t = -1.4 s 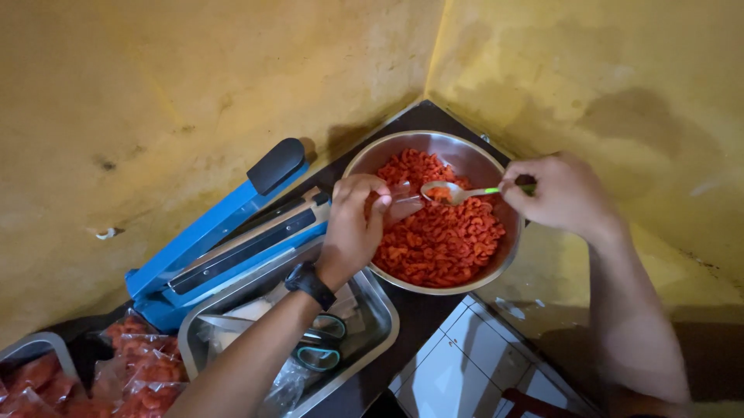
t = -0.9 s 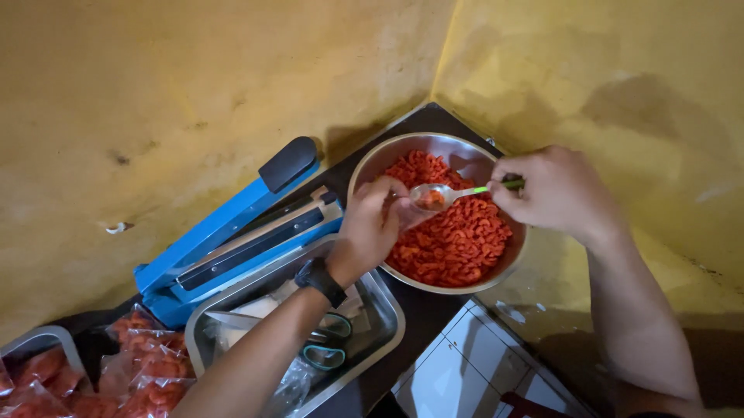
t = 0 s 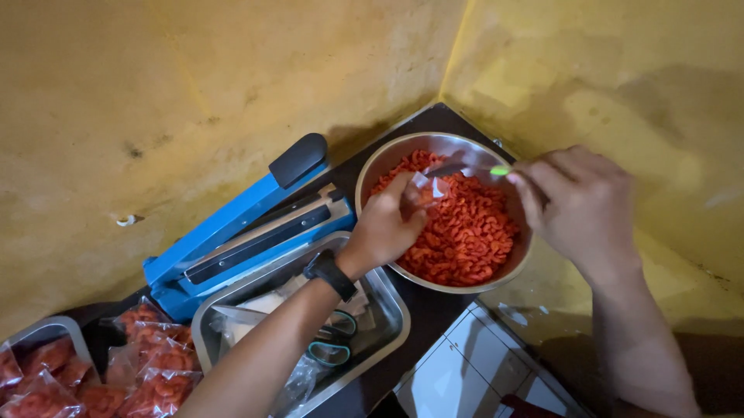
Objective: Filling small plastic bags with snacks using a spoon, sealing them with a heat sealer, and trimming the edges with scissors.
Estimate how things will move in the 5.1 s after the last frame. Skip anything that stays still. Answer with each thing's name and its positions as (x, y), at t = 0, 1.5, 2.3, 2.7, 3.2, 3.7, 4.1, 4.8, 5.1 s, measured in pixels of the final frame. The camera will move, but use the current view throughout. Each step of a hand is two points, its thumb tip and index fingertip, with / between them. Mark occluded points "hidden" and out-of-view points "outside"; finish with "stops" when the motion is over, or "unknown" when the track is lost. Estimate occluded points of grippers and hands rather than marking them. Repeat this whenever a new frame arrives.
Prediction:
metal spoon with green handle: (488, 171) (466, 217) (470, 217) (477, 212) (501, 188) (482, 188) (489, 203) (471, 220) (471, 220)
small clear plastic snack bag: (425, 194) (418, 206) (413, 185) (415, 189) (430, 205) (429, 206) (421, 196) (446, 198) (454, 194)
left hand: (419, 215)/(420, 182) (431, 212)/(426, 212) (416, 189)/(419, 183) (419, 213)/(417, 168) (426, 227)/(436, 197) (424, 237)/(438, 181) (423, 212)/(428, 171) (452, 225)/(450, 173) (446, 209)/(448, 181)
right hand: (521, 171)/(521, 171) (484, 221)/(487, 217) (490, 219)/(490, 216) (500, 219)/(500, 217) (530, 185)/(524, 187) (502, 187)/(504, 183) (516, 209)/(513, 203) (467, 186)/(468, 184) (465, 193)/(465, 184)

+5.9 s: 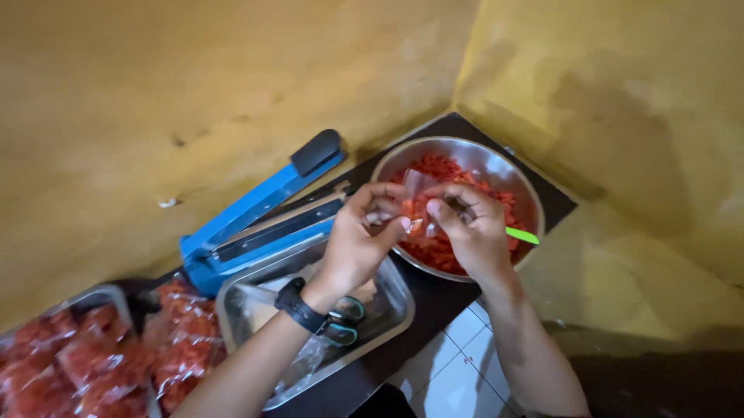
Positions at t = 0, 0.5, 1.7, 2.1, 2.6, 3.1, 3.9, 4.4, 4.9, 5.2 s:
metal spoon with green handle: (507, 231) (507, 231) (507, 231) (507, 231) (507, 231) (507, 231) (482, 203) (482, 206) (483, 208) (496, 196)
small clear plastic snack bag: (417, 207) (245, 260) (185, 320) (187, 313) (194, 308) (245, 278) (381, 188) (390, 191) (400, 197) (412, 208)
left hand: (408, 222)/(402, 190) (238, 280)/(234, 266) (184, 328)/(186, 325) (186, 331)/(183, 318) (208, 334)/(187, 301) (270, 302)/(257, 264) (386, 203)/(385, 178) (396, 208)/(393, 184) (415, 215)/(404, 186) (426, 229)/(420, 196)
right hand: (433, 202)/(434, 191) (263, 248)/(259, 239) (209, 307)/(199, 291) (211, 319)/(198, 274) (218, 310)/(206, 273) (293, 262)/(294, 247) (505, 214)/(498, 203) (499, 211)/(501, 206) (507, 215)/(512, 209) (522, 203)/(528, 197)

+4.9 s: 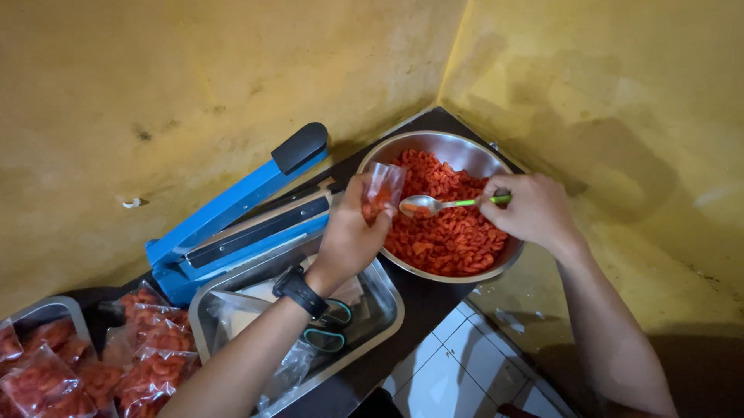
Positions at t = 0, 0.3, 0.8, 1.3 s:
metal spoon with green handle: (464, 202) (477, 189) (478, 172) (468, 177)
small clear plastic snack bag: (381, 193) (393, 204) (401, 209) (406, 213)
left hand: (397, 211)/(385, 182) (409, 224)/(402, 191) (417, 234)/(413, 204) (414, 241)/(408, 214)
right hand: (488, 208)/(492, 202) (503, 196)/(508, 189) (506, 176)/(513, 172) (498, 178)/(502, 169)

